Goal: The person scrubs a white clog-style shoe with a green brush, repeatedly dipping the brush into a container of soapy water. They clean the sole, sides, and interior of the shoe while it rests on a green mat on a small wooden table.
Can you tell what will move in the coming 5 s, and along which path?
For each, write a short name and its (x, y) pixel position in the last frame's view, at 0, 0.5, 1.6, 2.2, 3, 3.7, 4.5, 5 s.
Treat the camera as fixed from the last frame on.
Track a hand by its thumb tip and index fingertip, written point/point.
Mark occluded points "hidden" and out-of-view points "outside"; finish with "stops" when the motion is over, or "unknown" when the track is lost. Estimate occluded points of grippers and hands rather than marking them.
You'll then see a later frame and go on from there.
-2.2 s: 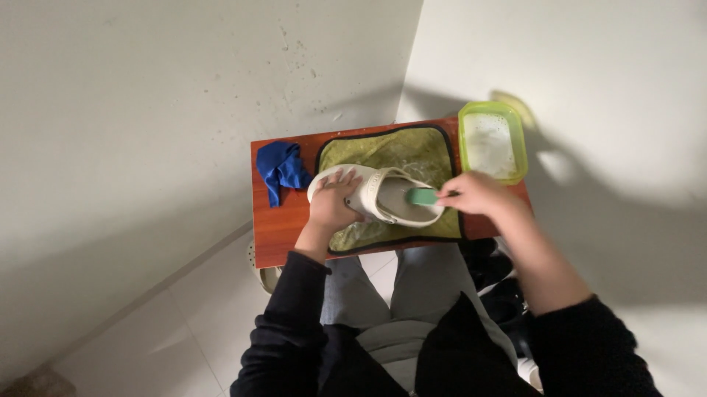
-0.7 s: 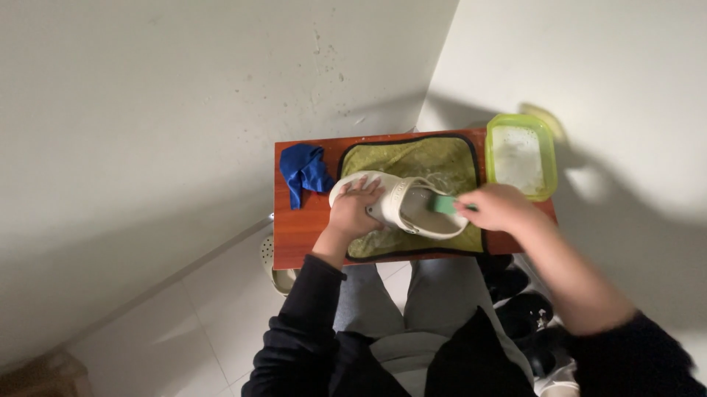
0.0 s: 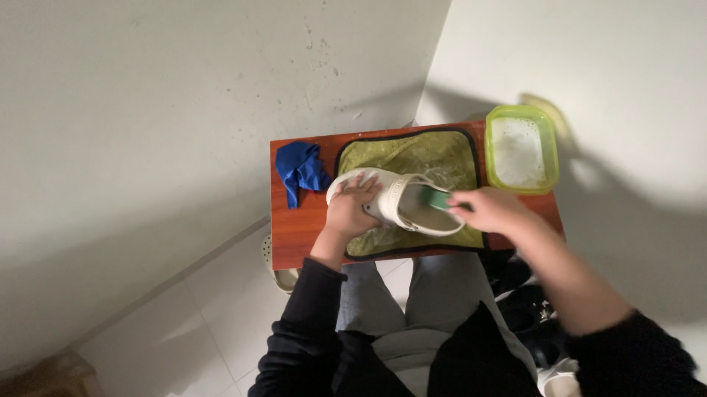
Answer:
green scrub brush: (444, 201) (445, 211) (405, 201) (411, 210) (421, 195) (450, 211) (418, 219) (408, 203)
left hand: (384, 227)/(383, 185) (384, 226)/(382, 184) (383, 226)/(379, 183) (380, 226)/(377, 182) (383, 227)/(388, 181) (384, 229)/(387, 183) (383, 221)/(387, 179) (366, 220)/(345, 169)
right hand: (454, 217)/(452, 214) (458, 226)/(457, 222) (407, 217)/(416, 213) (422, 215)/(408, 205) (429, 209)/(429, 205) (462, 219)/(462, 222) (424, 223)/(413, 216) (415, 207)/(414, 209)

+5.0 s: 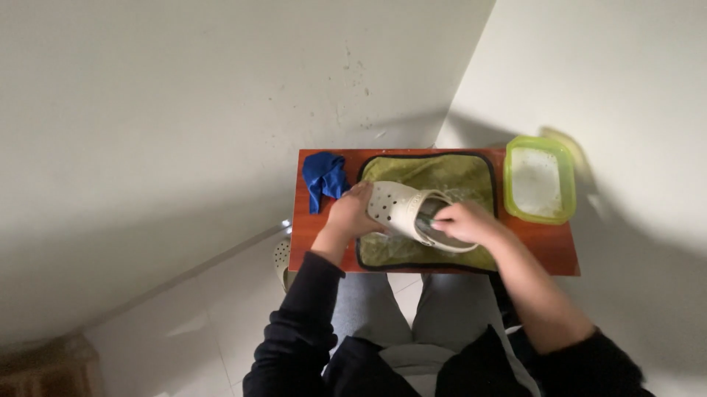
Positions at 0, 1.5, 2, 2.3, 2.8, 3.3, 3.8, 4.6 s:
green scrub brush: (429, 223) (434, 222) (430, 214) (431, 209) (470, 218) (456, 235) (452, 234) (462, 238)
left hand: (387, 235)/(371, 184) (391, 235)/(381, 190) (388, 236)/(393, 198) (387, 237)/(391, 199) (410, 237)/(405, 188) (409, 229)/(413, 194) stops
right hand: (435, 228)/(434, 230) (425, 214)/(437, 222) (430, 206)/(434, 212) (431, 207)/(430, 214) (493, 222)/(488, 228) (474, 238)/(473, 244) (463, 232)/(467, 240) (482, 235)/(494, 240)

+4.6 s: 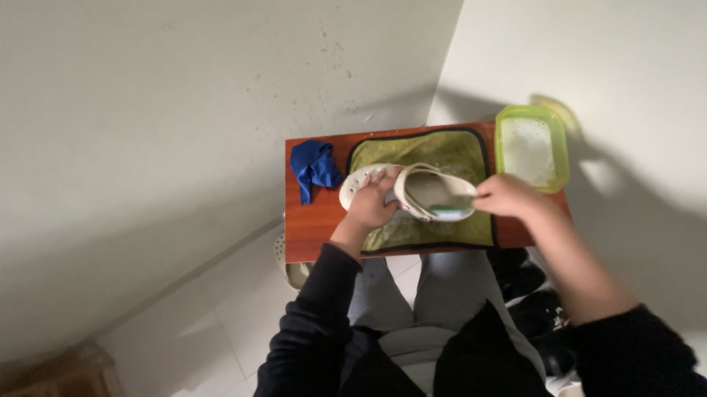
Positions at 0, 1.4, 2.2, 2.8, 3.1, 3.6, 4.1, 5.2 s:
green scrub brush: (456, 211) (452, 205) (445, 201) (446, 194) (473, 192) (457, 187) (459, 210) (426, 207)
right hand: (476, 205)/(489, 209) (459, 216)/(473, 219) (452, 214)/(462, 220) (449, 209)/(460, 211) (484, 196)/(503, 203) (464, 192)/(480, 197) (466, 218)/(481, 225) (422, 205)/(440, 224)

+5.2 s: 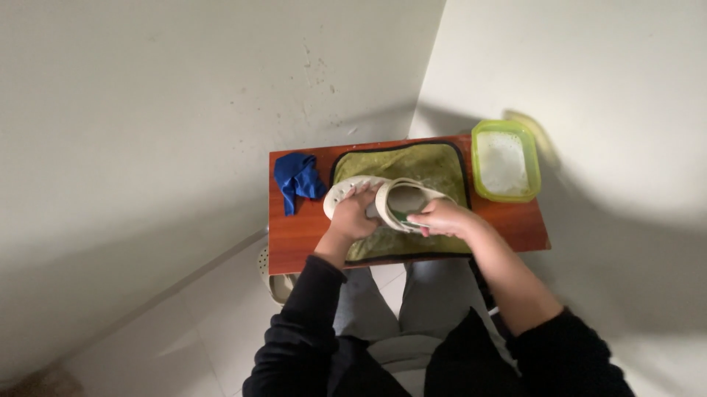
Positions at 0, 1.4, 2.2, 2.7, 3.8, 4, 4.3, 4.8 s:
white clog shoe: (390, 204) (378, 204) (366, 172) (351, 184) (353, 178) (352, 179) (339, 183) (342, 186)
green scrub brush: (410, 219) (484, 171) (498, 165) (440, 157) (378, 182) (378, 185) (371, 190) (363, 202)
left hand: (383, 224)/(384, 188) (440, 227)/(436, 225) (355, 184)/(343, 174) (336, 192)/(319, 176) (347, 182)/(323, 169) (338, 178)/(315, 174) (331, 180)/(311, 189) (317, 178)/(298, 192)
right hand: (406, 218)/(424, 236) (482, 189)/(488, 181) (500, 170)/(500, 172) (445, 163)/(447, 161) (383, 210)/(382, 192) (379, 207)/(378, 197) (378, 213)/(372, 199) (369, 228)/(362, 229)

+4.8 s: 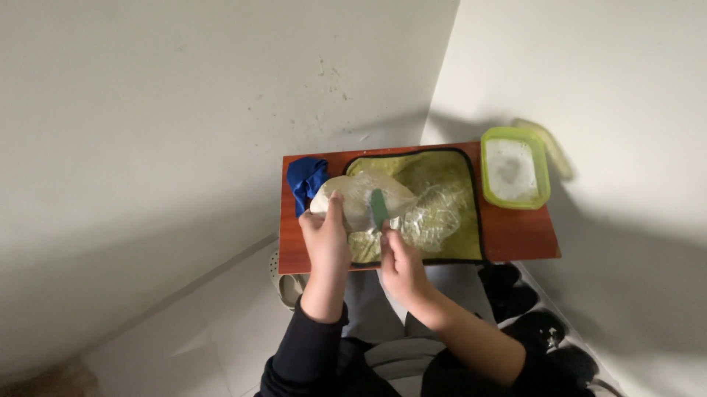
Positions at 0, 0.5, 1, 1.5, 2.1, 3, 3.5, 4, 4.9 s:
white clog shoe: (361, 198) (363, 201) (359, 211) (350, 223) (348, 229) (365, 232) (371, 227) (368, 218) (375, 210)
green scrub brush: (381, 215) (415, 200) (402, 211) (416, 203) (397, 209) (404, 218) (423, 200) (394, 212) (396, 211)
left hand: (338, 190)/(318, 204) (343, 205)/(320, 203) (330, 226)/(310, 222) (321, 237)/(303, 234) (324, 257)/(303, 247) (348, 279)/(331, 262) (357, 271)/(338, 253) (362, 256)/(341, 234) (380, 249)/(358, 221)
right hand: (386, 241)/(379, 241) (418, 213)/(419, 206) (404, 237)/(401, 231) (417, 222)/(415, 223) (403, 230)/(399, 231) (410, 243)/(405, 247) (423, 225)/(420, 223) (402, 238)/(400, 239) (406, 239)/(405, 243)

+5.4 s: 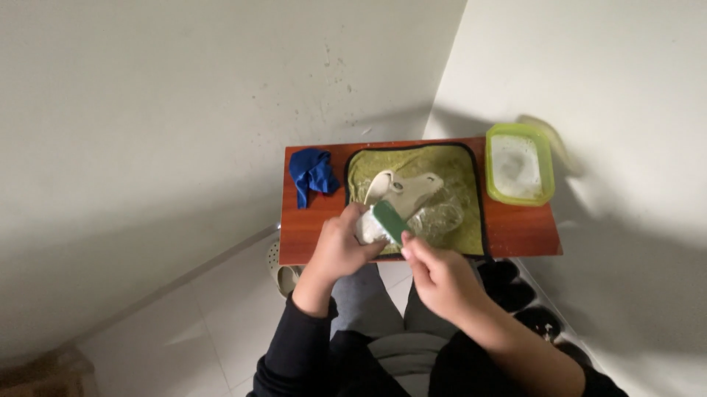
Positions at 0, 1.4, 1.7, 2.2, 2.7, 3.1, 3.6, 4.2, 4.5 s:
white clog shoe: (398, 196) (387, 221) (384, 219) (367, 215) (363, 219) (368, 219) (369, 217) stops
green scrub brush: (393, 226) (420, 211) (422, 211) (431, 191) (430, 195) (428, 195) (412, 198) (408, 207) (395, 217)
left hand: (389, 245)/(372, 214) (371, 264)/(363, 241) (364, 262)/(356, 240) (338, 259)/(326, 241) (329, 264)/(321, 242) (333, 262)/(330, 242) (343, 258)/(341, 239) (348, 257)/(345, 236) (353, 253)/(342, 230)
right hand: (410, 254)/(408, 257) (429, 241)/(422, 240) (431, 242)/(425, 239) (436, 208)/(435, 212) (437, 206)/(437, 209) (434, 214)/(432, 219) (424, 218)/(422, 218) (421, 231)/(419, 230) (411, 238)/(409, 233)

